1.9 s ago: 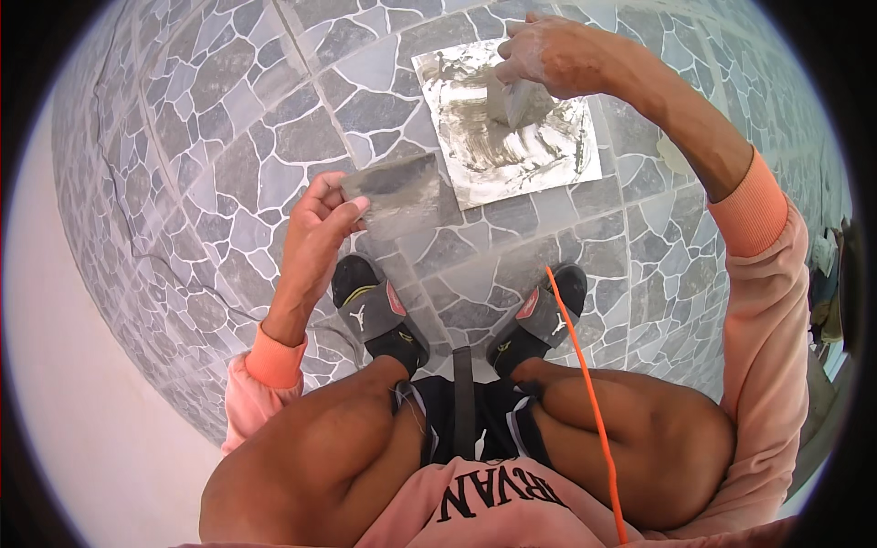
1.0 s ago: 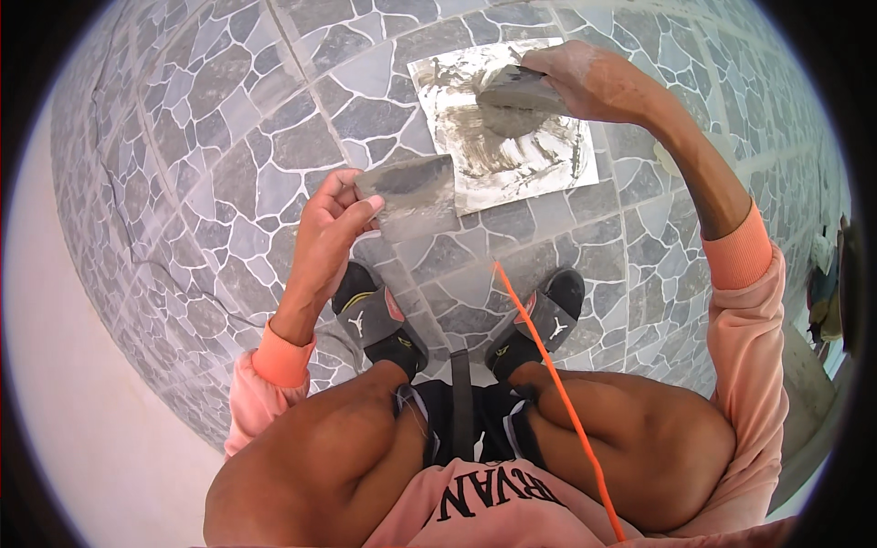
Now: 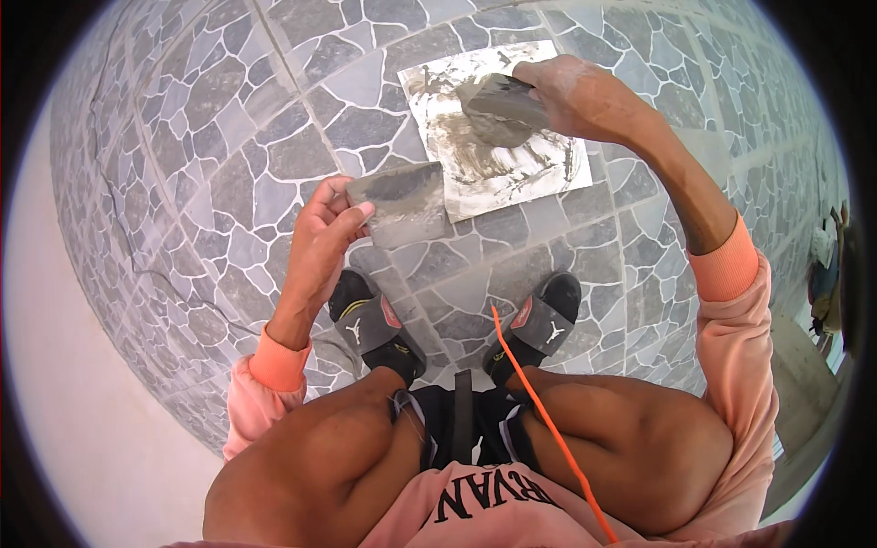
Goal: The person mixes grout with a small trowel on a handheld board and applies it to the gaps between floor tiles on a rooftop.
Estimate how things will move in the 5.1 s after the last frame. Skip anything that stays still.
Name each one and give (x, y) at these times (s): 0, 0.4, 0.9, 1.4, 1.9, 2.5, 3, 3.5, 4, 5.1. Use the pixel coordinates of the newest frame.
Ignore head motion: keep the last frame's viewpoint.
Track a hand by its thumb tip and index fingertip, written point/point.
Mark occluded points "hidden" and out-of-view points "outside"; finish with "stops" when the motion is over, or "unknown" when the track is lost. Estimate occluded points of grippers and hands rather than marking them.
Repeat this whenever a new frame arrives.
flat metal scraper blade: (507, 100) (485, 56) (547, 97) (546, 148) (505, 150) (496, 133) (510, 135) (473, 109) (482, 107) (473, 85)
grout-covered pink rubber pad: (401, 204) (402, 207) (446, 190) (463, 202) (487, 207) (501, 188) (546, 196) (595, 166) (589, 86) (513, 129)
left hand: (365, 206)/(362, 184) (367, 205)/(364, 186) (422, 176)/(414, 160) (435, 197)/(439, 189) (456, 175)/(469, 183) (455, 150)/(469, 159) (455, 142)/(471, 151) (431, 84)/(429, 89) (457, 83)/(457, 67) (457, 54)/(458, 43)
right hand: (545, 95)/(528, 81) (493, 40)/(465, 24) (569, 79)/(562, 72) (587, 154)/(586, 154) (542, 175)/(538, 179) (514, 215)/(507, 222) (540, 209)/(533, 204) (629, 179)/(613, 165) (610, 118)/(607, 89) (555, 150)/(523, 127)

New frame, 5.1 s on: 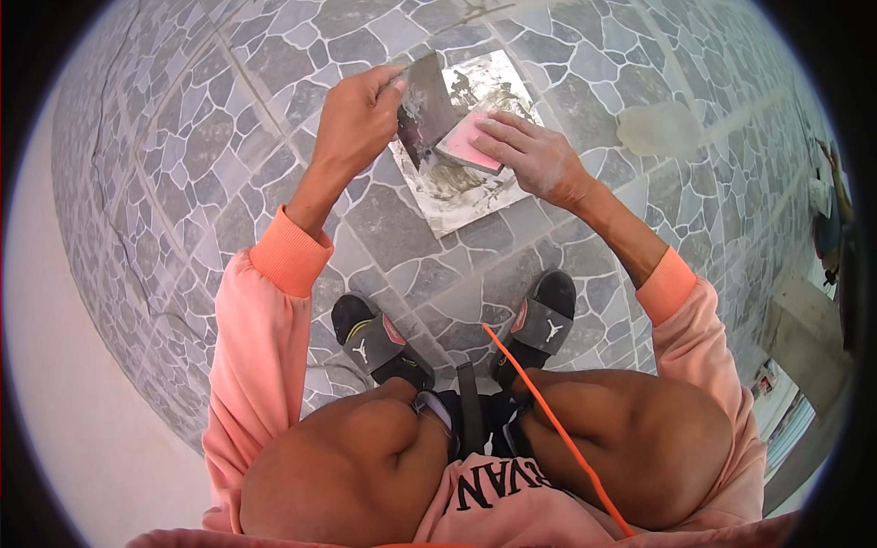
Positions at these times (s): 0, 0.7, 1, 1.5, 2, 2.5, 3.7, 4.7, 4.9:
flat metal scraper blade: (425, 110) (390, 160) (373, 144) (407, 139) (396, 138) (378, 125) (432, 127) (497, 132) (482, 129)
grout-covered pink rubber pad: (471, 142) (522, 125) (517, 123) (504, 121) (500, 158) (534, 139) (547, 144) (559, 131) (554, 138)
left hand: (403, 85)/(406, 74) (348, 140)/(356, 131) (333, 146)/(341, 139) (368, 124)/(377, 117) (367, 116)/(375, 111) (370, 98)/(369, 88) (412, 123)/(413, 108) (460, 166)/(468, 142) (447, 165)/(455, 144)
right hand: (515, 154)/(479, 139) (537, 144)/(528, 133) (533, 141)/(527, 135) (524, 154)/(511, 117) (539, 179)/(507, 154) (562, 162)/(540, 128) (563, 154)/(551, 141) (566, 149)/(532, 118) (577, 157)/(538, 123)

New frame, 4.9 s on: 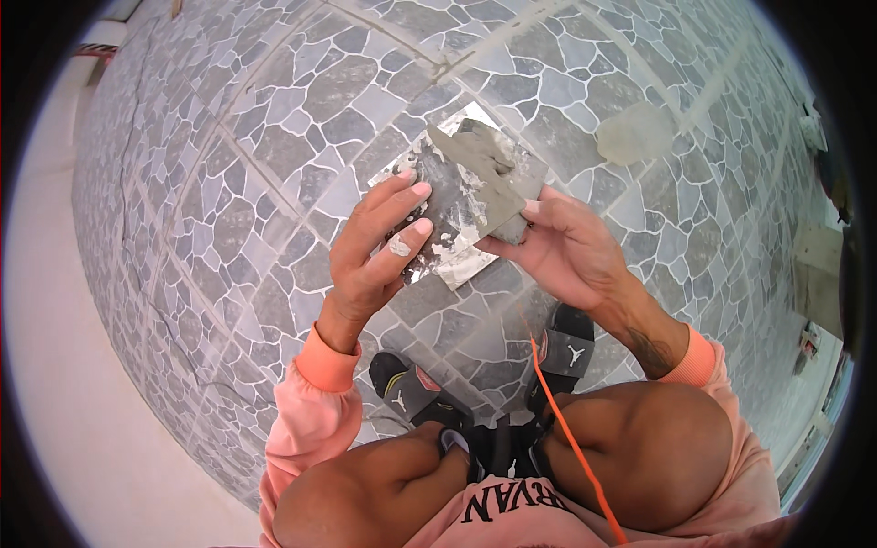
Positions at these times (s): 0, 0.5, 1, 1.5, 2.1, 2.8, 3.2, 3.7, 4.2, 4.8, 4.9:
flat metal scraper blade: (449, 199) (415, 186) (357, 148) (419, 201) (381, 166) (407, 200) (408, 190) (412, 188) (410, 185) (418, 191) (413, 193)
grout-covered pink rubber pad: (513, 189) (498, 198) (520, 153) (483, 154) (471, 193) (438, 171) (465, 179) (483, 172) (522, 153) (502, 167) (492, 182)
left hand: (431, 234)/(426, 220) (396, 219)/(399, 206) (328, 169)/(322, 141) (399, 187)/(417, 175) (356, 165)/(367, 158) (385, 171)/(401, 157) (368, 173)/(382, 153) (367, 178)/(377, 160) (361, 173)/(376, 155) (374, 177)/(390, 163) (370, 176)/(385, 161)
right hand: (535, 201)/(498, 179) (542, 205)/(501, 181) (556, 167)/(537, 155) (504, 171)/(486, 156) (498, 208)/(472, 185) (488, 193)/(449, 160) (499, 201)/(470, 175) (517, 188)/(487, 167) (545, 178)/(528, 156) (532, 182)/(517, 155) (528, 198)/(509, 165)

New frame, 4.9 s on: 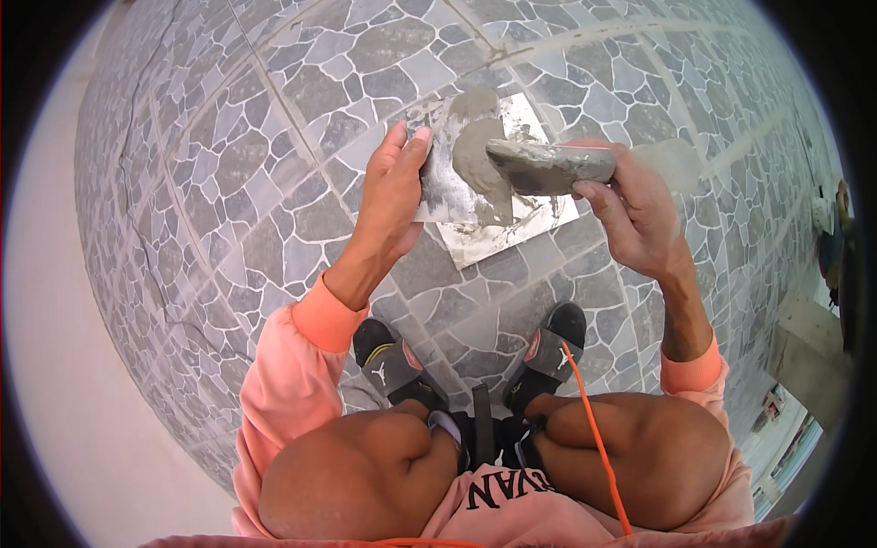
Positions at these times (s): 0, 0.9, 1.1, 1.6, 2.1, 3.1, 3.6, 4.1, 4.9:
flat metal scraper blade: (460, 159) (471, 146) (473, 149) (464, 157) (468, 198) (452, 221) (448, 199) (446, 149) (437, 131)
grout-covered pink rubber pad: (551, 167) (544, 153) (532, 156) (559, 150) (534, 147) (506, 160) (566, 182) (566, 120) (572, 154)
left hand: (425, 130)/(439, 121) (422, 128)/(438, 119) (429, 133)/(446, 122) (421, 131)/(437, 119) (449, 154)/(461, 143) (448, 168)/(464, 159) (433, 159)/(445, 148) (402, 125)/(421, 120) (384, 108)/(401, 95)
right hand: (581, 191)/(571, 156) (548, 189)/(555, 135) (550, 194)/(539, 137) (576, 175)/(563, 154) (557, 165)/(537, 151) (564, 148)/(533, 137) (613, 161)/(578, 157) (581, 161)/(577, 121) (581, 192)/(573, 154)

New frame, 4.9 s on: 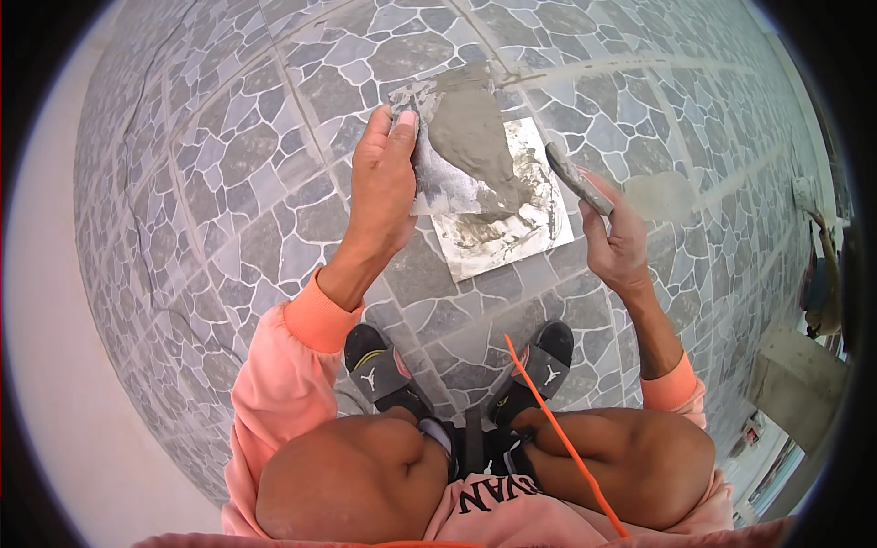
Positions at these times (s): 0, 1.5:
flat metal scraper blade: (456, 144) (444, 161)
grout-covered pink rubber pad: (577, 178) (558, 192)
left hand: (410, 116)/(426, 106) (404, 139)/(422, 127)
right hand: (582, 215)/(579, 178) (569, 210)/(562, 186)

